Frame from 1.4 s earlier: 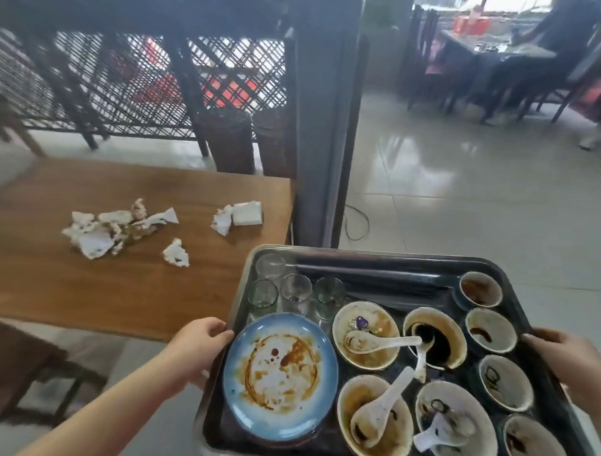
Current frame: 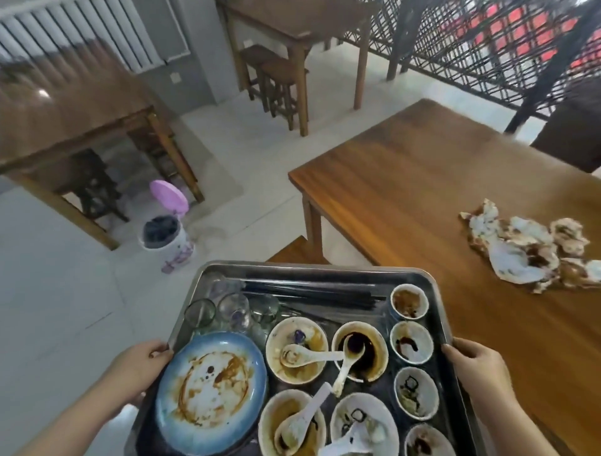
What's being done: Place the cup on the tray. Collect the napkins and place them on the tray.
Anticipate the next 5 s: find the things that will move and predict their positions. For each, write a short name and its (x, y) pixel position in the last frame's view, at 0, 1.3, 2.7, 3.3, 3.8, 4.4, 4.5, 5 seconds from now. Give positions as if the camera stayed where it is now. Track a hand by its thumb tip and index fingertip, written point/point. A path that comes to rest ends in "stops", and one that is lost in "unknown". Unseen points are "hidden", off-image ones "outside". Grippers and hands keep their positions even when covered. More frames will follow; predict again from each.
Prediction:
metal tray of dirty dishes: (305, 367) (292, 272) (300, 276) (302, 264) stops
left hand: (172, 349)/(173, 360) (256, 235)/(254, 237) (261, 237)/(260, 239) (261, 225)/(262, 226) (366, 281)/(374, 285) (467, 289)/(475, 286) (478, 272)/(484, 267) (534, 259)/(542, 240)
right hand: (443, 341)/(440, 340) (344, 312)/(348, 312) (346, 318)/(351, 321) (352, 303)/(361, 308) (433, 357)/(436, 349) (560, 390)/(573, 382) (589, 378)/outside outside

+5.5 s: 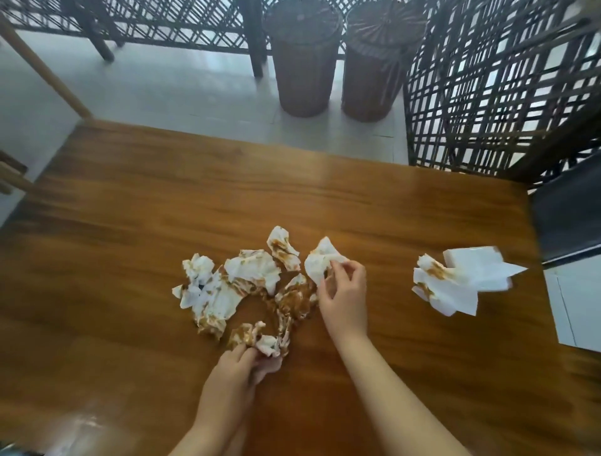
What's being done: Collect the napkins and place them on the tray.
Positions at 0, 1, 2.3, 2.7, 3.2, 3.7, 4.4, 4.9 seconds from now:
bunch of heavily stained napkins: (258, 315) (252, 337) (212, 362) (211, 352) (89, 407) outside outside outside
small crumpled napkin: (331, 277) (316, 320) (299, 343) stops
left hand: (268, 375)/(260, 372) (222, 358)/(230, 321) (177, 420)/(187, 397) (146, 422)/(154, 405) outside outside outside (48, 412)/(43, 383)
right hand: (320, 279)/(332, 258) (265, 348)/(276, 318) (199, 417)/(203, 382) (165, 417)/(174, 386) outside outside outside (72, 403)/(73, 374)

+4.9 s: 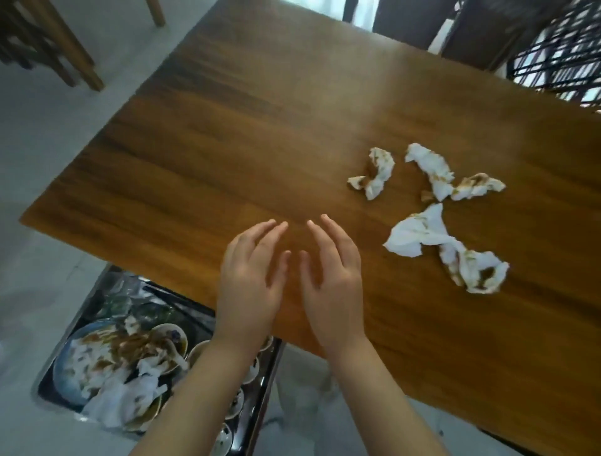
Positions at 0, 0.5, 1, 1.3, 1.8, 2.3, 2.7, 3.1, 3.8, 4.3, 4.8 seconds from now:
small crumpled napkin: (477, 268) (476, 267) (466, 225) (443, 201) hidden hidden hidden hidden hidden hidden hidden
bunch of crumpled stained napkins: (430, 183) (430, 183) (430, 183) (427, 175) (434, 175) (434, 178) (427, 190) (384, 193) (120, 281) (102, 363) (98, 350)
left hand: (284, 254)/(281, 222) (445, 253)/(458, 223) (432, 207)/(438, 196) (393, 194)/(393, 191) (419, 176)/(445, 130) (434, 194)/(441, 167) (426, 195)/(427, 182) (381, 199)/(381, 180) (117, 295)/(107, 277) (96, 388)/(94, 366) (100, 364)/(71, 345)
right hand: (305, 254)/(312, 222) (477, 262)/(498, 242) (498, 223)/(501, 209) (469, 195)/(460, 190) (464, 186)/(469, 148) (455, 191)/(451, 172) (442, 199)/(439, 188) (392, 201)/(393, 191) (131, 297)/(120, 278) (112, 370)/(108, 361) (125, 350)/(119, 333)

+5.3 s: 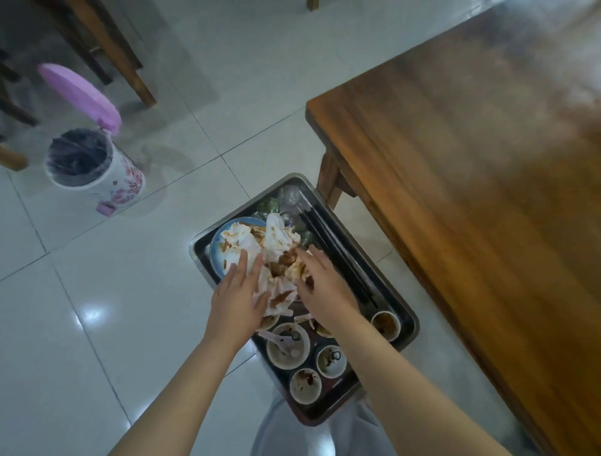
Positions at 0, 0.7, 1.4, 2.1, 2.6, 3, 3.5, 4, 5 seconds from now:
left hand: (269, 287)/(257, 252) outside unknown
right hand: (296, 276)/(297, 244) outside outside outside outside outside outside outside outside

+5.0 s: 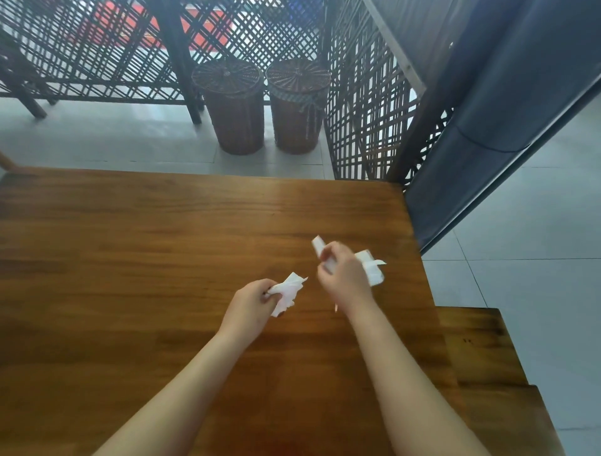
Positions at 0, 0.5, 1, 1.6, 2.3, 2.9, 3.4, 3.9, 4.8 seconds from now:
white napkin with brown streak: (286, 292) (262, 305) (280, 303) (281, 305) (264, 317) (179, 365) outside outside hidden
flat white napkin: (324, 254) (294, 335) (294, 335) (294, 335) (294, 335) (294, 335) (294, 335) (288, 337) (276, 341)
flat white napkin: hidden hidden hidden (370, 236) (354, 231) (290, 328) (169, 379) (205, 359) (260, 328)
left hand: (275, 290)/(282, 292) (250, 304)/(255, 305) (269, 300)/(273, 300) (270, 303)/(275, 304) (255, 316)/(262, 321) (170, 370)/(180, 371) outside outside (217, 350)/(221, 328)
right hand: (322, 266)/(321, 260) (328, 279)/(333, 259) (367, 262)/(370, 256) (384, 221)/(387, 225) (373, 221)/(376, 225) (259, 346)/(266, 340) outside outside (262, 340)/(269, 319)

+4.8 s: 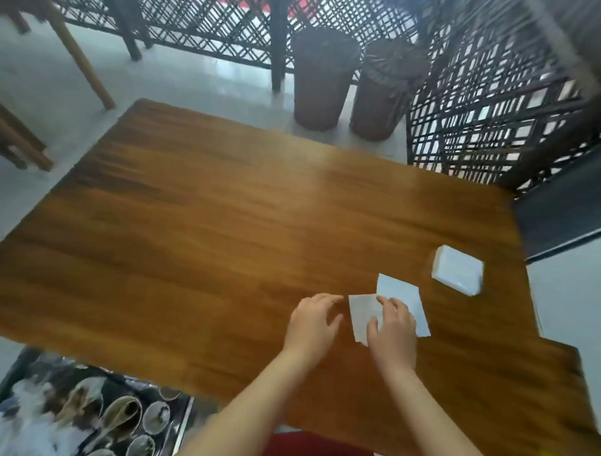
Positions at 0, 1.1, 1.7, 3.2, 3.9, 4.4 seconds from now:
flat white napkin: (368, 318) (356, 314) (199, 296) (260, 155) (165, 181) (88, 243)
flat white napkin: (404, 301) (366, 269) (153, 256) (236, 124) (126, 158) (37, 208)
left hand: (340, 310)/(342, 291) (316, 308)/(322, 307) (133, 271)/(124, 241) (126, 245)/(125, 226) (80, 248)/(66, 220) (63, 262)/(58, 225)
right hand: (374, 313)/(380, 294) (354, 306)/(360, 283) (197, 302)/(173, 276) (260, 155)/(250, 138) (188, 187)/(165, 178) (111, 248)/(78, 240)

